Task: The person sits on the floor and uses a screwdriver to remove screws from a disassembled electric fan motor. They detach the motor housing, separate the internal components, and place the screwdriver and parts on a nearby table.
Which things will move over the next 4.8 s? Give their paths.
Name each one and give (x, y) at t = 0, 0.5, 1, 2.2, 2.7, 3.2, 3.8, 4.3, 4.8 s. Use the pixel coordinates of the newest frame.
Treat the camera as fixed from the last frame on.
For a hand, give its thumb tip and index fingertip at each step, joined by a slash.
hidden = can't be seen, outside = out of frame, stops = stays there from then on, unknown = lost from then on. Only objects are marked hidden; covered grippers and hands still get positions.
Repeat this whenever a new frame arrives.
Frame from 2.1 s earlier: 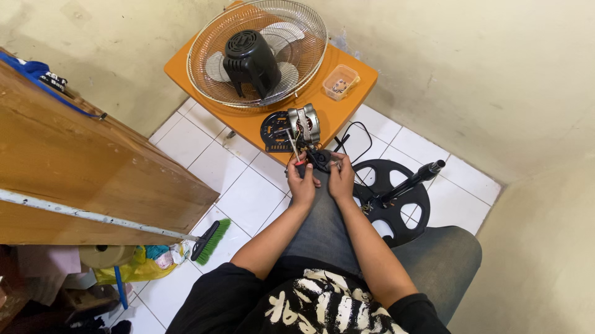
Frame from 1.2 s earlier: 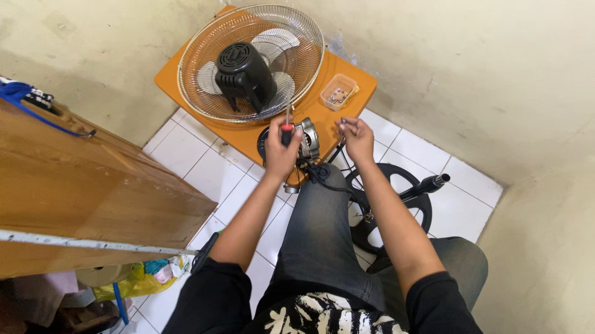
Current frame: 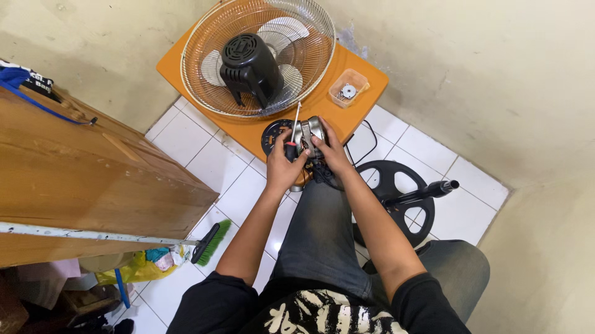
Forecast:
screwdriver with red and black handle: (292, 139) (294, 138) (296, 133) (300, 129) stops
left hand: (308, 152)/(290, 132) (306, 148)/(294, 130) (310, 142)/(297, 129) (314, 149)/(300, 126) stops
right hand: (313, 137)/(320, 118) (314, 134)/(324, 116) (319, 130)/(328, 116) (319, 135)/(332, 117) (327, 166)/(335, 161) (309, 196)/(313, 193) (318, 153)/(340, 134) (323, 138)/(336, 123) (326, 136)/(334, 123)

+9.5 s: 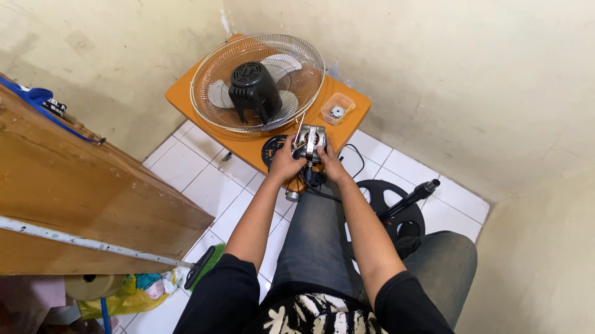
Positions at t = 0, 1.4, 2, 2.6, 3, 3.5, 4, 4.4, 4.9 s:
screwdriver with red and black handle: (297, 139) (296, 137) (297, 136) (297, 140) (297, 142) (297, 147) (295, 146) (291, 147) (293, 157)
left hand: (304, 161)/(296, 135) (308, 162)/(292, 137) (307, 163)/(294, 141) (309, 163)/(295, 145) (310, 162)/(295, 142) (309, 164)/(297, 149) (310, 160)/(294, 148) (305, 155)/(292, 150) (306, 149)/(299, 151)
right hand: (318, 146)/(326, 135) (318, 144)/(322, 137) (317, 143)/(320, 129) (320, 139)/(325, 132) (331, 157)/(331, 159) (312, 176)/(328, 160) (322, 167)/(329, 153) (317, 155)/(328, 146) (316, 139)/(328, 134)

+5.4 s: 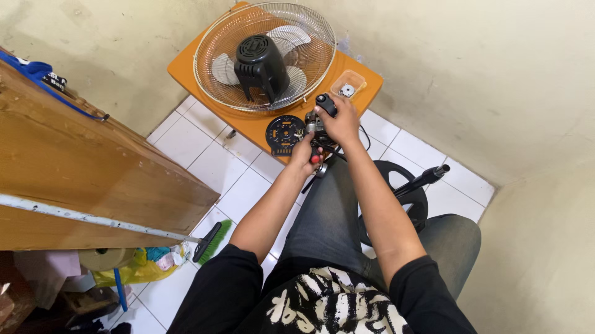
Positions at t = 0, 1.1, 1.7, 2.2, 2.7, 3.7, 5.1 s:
screwdriver with red and black handle: (311, 149) (278, 145) (297, 118) (295, 117) (290, 116) (293, 121) (272, 128)
left hand: (312, 132)/(316, 137) (292, 145)/(287, 144) (313, 131)/(302, 126) (310, 127)/(298, 126) (307, 124)/(294, 124) (313, 132)/(300, 128) (270, 137)/(272, 120)
right hand: (316, 109)/(328, 95) (315, 115)/(320, 110) (318, 114)/(323, 108) (311, 143)/(333, 119) (307, 137)/(329, 118) (319, 148)/(323, 118) (302, 143)/(316, 119)

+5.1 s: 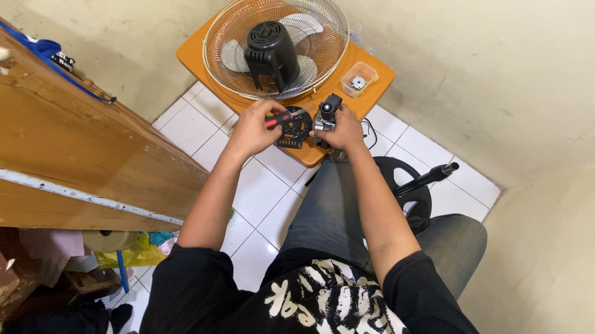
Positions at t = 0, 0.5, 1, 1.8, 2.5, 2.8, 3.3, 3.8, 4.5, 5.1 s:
screwdriver with red and black handle: (281, 119) (293, 110) (305, 107) (305, 99) (323, 94) (323, 95) (311, 100) (321, 97) (325, 93) (318, 89)
left hand: (278, 127)/(281, 111) (305, 114)/(290, 94) (318, 109)/(304, 90) (318, 99)/(302, 81) (327, 96)/(331, 81) (326, 100)/(328, 86) (313, 83)/(301, 74) (330, 96)/(322, 81) (333, 93)/(327, 79) (324, 88)/(325, 60)
right hand: (310, 136)/(325, 112) (311, 138)/(338, 111) (312, 137)/(337, 113) (312, 138)/(337, 114) (312, 138)/(338, 113) (311, 138)/(339, 108) (313, 135)/(337, 109) stops

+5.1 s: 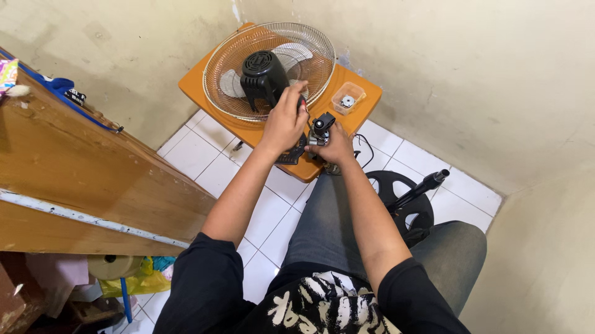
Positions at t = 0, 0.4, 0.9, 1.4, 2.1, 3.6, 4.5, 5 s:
left hand: (307, 104)/(306, 79) (315, 107)/(314, 86) (317, 109)/(312, 91) (315, 108)/(315, 91) (314, 110)/(315, 90) (316, 111)/(304, 98) (313, 108)/(304, 92) (314, 109)/(312, 93)
right hand: (305, 151)/(323, 123) (305, 152)/(323, 124) (305, 152)/(322, 123) (305, 152)/(323, 125) (304, 152)/(326, 125) (304, 151)/(320, 124) (304, 148)/(323, 126) (312, 141)/(322, 129)

